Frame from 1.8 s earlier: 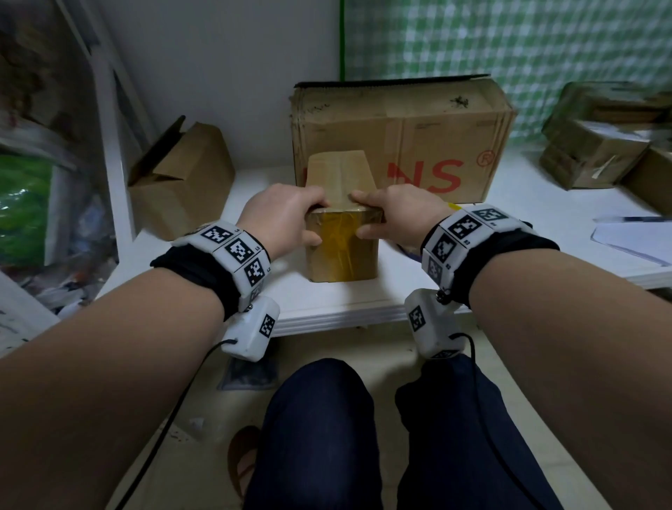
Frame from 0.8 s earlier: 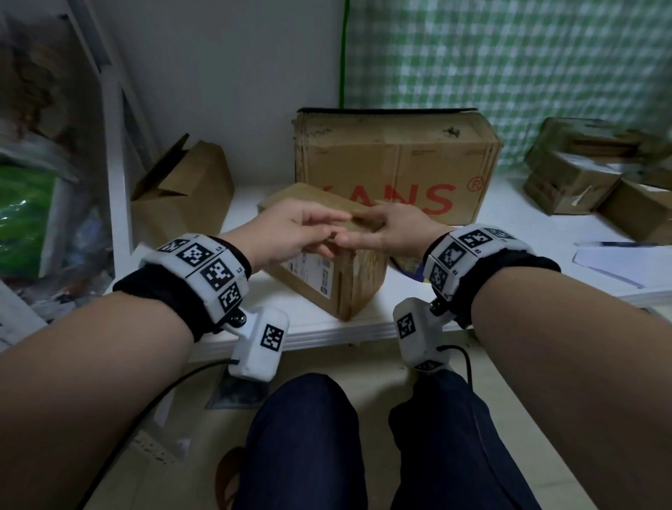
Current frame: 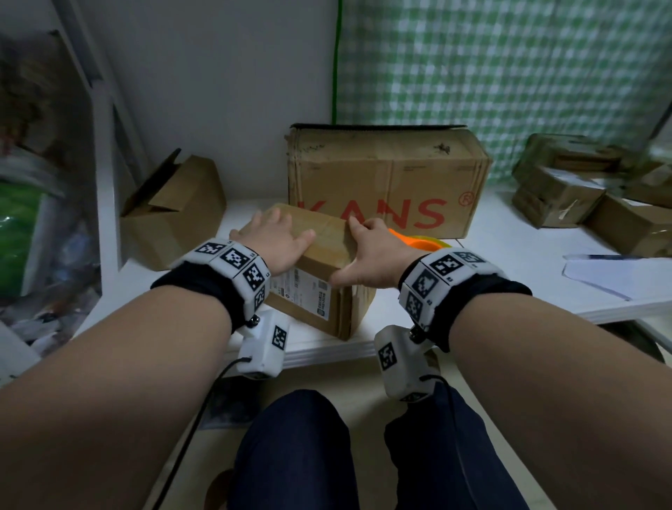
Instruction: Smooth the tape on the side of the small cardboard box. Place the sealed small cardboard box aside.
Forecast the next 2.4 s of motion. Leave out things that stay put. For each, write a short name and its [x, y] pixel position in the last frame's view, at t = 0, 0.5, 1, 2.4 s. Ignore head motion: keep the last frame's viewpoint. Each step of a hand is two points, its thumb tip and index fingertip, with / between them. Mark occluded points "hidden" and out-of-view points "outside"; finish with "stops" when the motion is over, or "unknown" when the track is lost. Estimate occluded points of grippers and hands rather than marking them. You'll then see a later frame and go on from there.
small taped cardboard box: [313, 269] [401, 183] [571, 186] [479, 183]
left hand: [312, 231]/[287, 217] [377, 168]/[355, 124] [480, 198]/[472, 170] [433, 186]/[435, 145]
right hand: [327, 282]/[352, 216] [450, 229]/[457, 123] [553, 230]/[601, 174] [489, 222]/[499, 177]

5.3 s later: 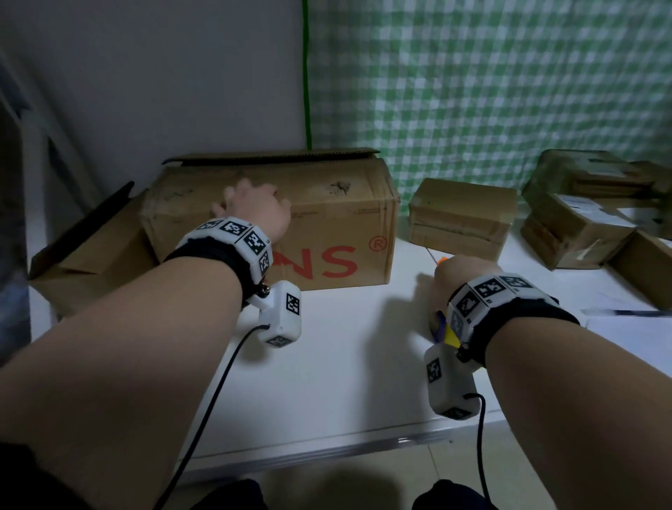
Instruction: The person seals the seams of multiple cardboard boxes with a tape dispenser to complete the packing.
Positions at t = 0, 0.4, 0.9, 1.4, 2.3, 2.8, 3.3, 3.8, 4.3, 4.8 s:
large KANS cardboard box: [275, 223] [276, 224] [266, 247] [252, 294] [274, 286] [274, 286] [267, 295] [259, 294] [322, 339] [332, 350]
blue and orange tape dispenser with yellow tape: [445, 315] [452, 347] [452, 347] [452, 347] [480, 308] [484, 254] [329, 153] [273, 176] [340, 217] [240, 177]
left hand: [282, 198]/[272, 186] [211, 200]/[171, 202] [183, 222]/[149, 216] [140, 265]/[103, 259] [273, 224]/[256, 193] [282, 231]/[260, 217] [262, 232]/[249, 208] [163, 256]/[129, 245] [219, 295]/[194, 257] [191, 283]/[211, 250]
right hand: [437, 301]/[448, 298] [363, 228]/[387, 180] [387, 215]/[407, 205] [466, 246]/[463, 276] [436, 320]/[447, 276] [469, 257]/[476, 266] [348, 108]/[360, 138] [308, 128]/[312, 146] [356, 123]/[380, 170] [273, 81]/[300, 127]

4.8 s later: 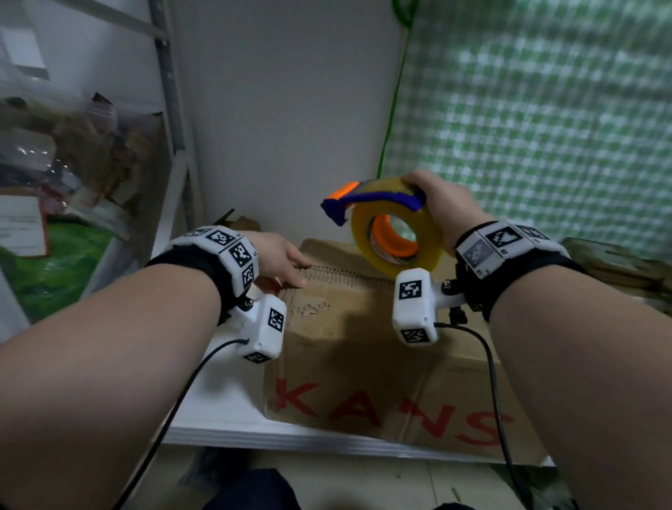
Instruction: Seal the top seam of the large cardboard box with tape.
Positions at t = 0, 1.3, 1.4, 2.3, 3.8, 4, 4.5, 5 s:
blue and orange tape dispenser with yellow tape: [387, 225] [371, 244] [371, 243] [373, 243] [361, 266] [357, 278] stops
left hand: [305, 285]/[314, 267] [292, 277]/[306, 260] [293, 276]/[307, 262] [305, 231]/[310, 234] [257, 254]/[259, 260] [259, 267]/[259, 273] [270, 281]/[268, 291] [274, 291]/[277, 298]
right hand: [397, 174]/[405, 200] [377, 190]/[374, 221] [377, 191]/[374, 220] [377, 193]/[374, 219] [357, 223]/[367, 224] [347, 243]/[370, 221] [304, 265]/[290, 265] [303, 270]/[285, 274]

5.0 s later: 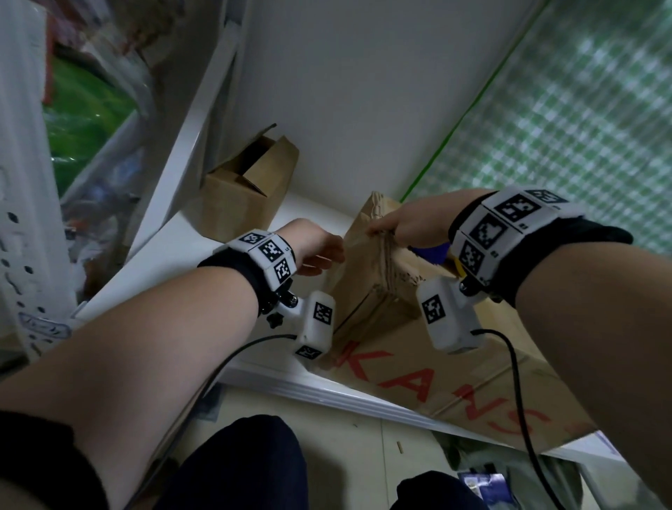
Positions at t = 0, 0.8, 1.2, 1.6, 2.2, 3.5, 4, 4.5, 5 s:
large KANS cardboard box: [441, 334] [441, 334] [441, 334] [441, 334] [441, 334] [446, 336] [456, 334] [439, 319] [455, 322]
blue and orange tape dispenser with yellow tape: [439, 256] [439, 256] [439, 256] [439, 256] [439, 256] [456, 245] [484, 240] [473, 225] [533, 251]
left hand: [342, 241]/[345, 250] [371, 186]/[389, 229] [372, 196]/[390, 236] [365, 214]/[353, 261] [379, 212]/[361, 254] [422, 280]/[394, 225] [415, 310]/[385, 239] [457, 279]/[399, 223] [460, 274]/[402, 217]
right hand: [405, 231]/[367, 227] [400, 237]/[376, 236] [393, 233]/[378, 216] [400, 236]/[382, 216] [404, 248]/[388, 220] [481, 201]/[476, 188] [517, 184]/[522, 212] [514, 171]/[500, 199] [573, 200]/[565, 232]

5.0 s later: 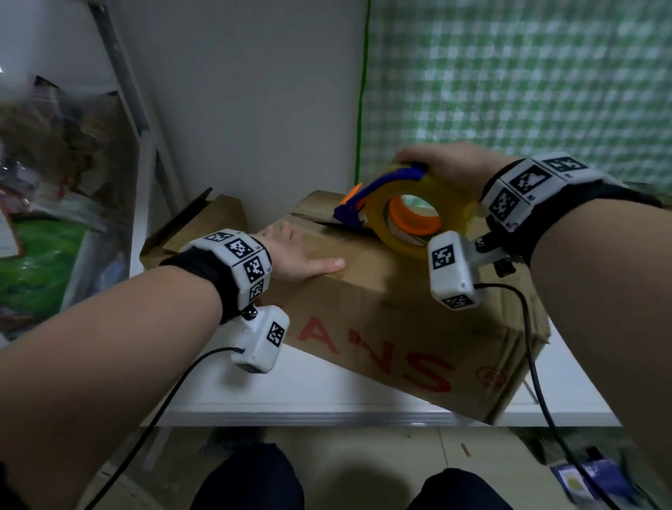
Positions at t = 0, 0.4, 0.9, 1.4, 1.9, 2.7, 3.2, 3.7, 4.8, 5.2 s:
large KANS cardboard box: [388, 307] [402, 310] [402, 310] [401, 303] [399, 303] [401, 307] [376, 306] [349, 310] [378, 316] [378, 315]
blue and orange tape dispenser with yellow tape: [407, 211] [431, 214] [436, 213] [440, 212] [473, 222] [477, 214] [451, 219] [407, 220] [532, 262] [527, 262]
left hand: [342, 263]/[297, 227] [381, 259]/[369, 263] [343, 261]/[335, 205] [352, 265]/[364, 226] [350, 261]/[358, 213] [416, 277]/[382, 234] [394, 283]/[361, 237] [358, 274]/[333, 235] [424, 300]/[395, 242] [485, 352]/[404, 286]
right hand: [389, 152]/[402, 185] [416, 151]/[427, 179] [428, 152]/[437, 171] [430, 153]/[437, 186] [451, 167]/[460, 191] [489, 141]/[482, 181] [494, 159]/[477, 217] [409, 147]/[414, 192] [503, 195]/[508, 219] [516, 194]/[528, 229]

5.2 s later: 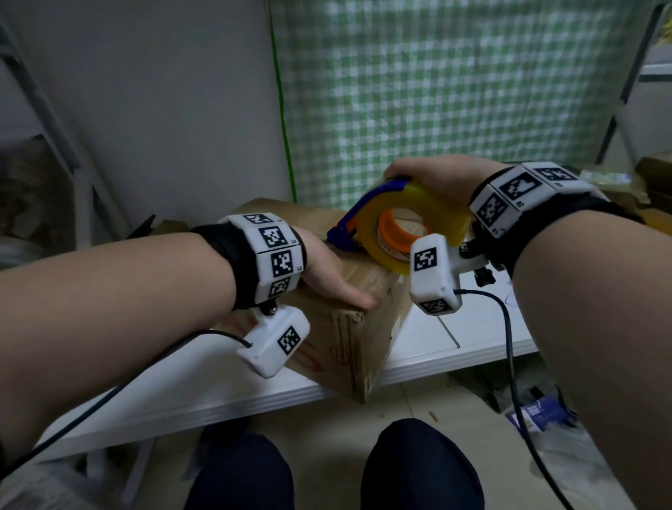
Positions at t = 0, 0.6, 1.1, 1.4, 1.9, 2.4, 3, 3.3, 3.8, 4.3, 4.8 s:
large KANS cardboard box: [310, 294] [276, 294] [272, 294] [280, 291] [288, 287] stops
blue and orange tape dispenser with yellow tape: [399, 226] [323, 245] [330, 282] [351, 313] [357, 311] [353, 329] [395, 390] [390, 389] [370, 372] [366, 350] [387, 345]
left hand: [383, 301]/[330, 268] [264, 321]/[257, 292] [298, 293]/[254, 265] [294, 297]/[254, 259] [302, 305]/[287, 230] [311, 304]/[312, 264] [312, 301]/[311, 247] [309, 303]/[309, 247] [331, 281]/[310, 259] [316, 281]/[320, 246] [339, 301]/[321, 248]
right hand: [381, 177]/[397, 202] [304, 188]/[315, 223] [302, 229]/[309, 249] [328, 253]/[332, 282] [334, 256]/[342, 280] [347, 296]/[342, 311] [391, 351]/[388, 354] [380, 345]/[386, 363] [356, 311]/[354, 338] [367, 285]/[363, 314] [380, 306]/[382, 309]

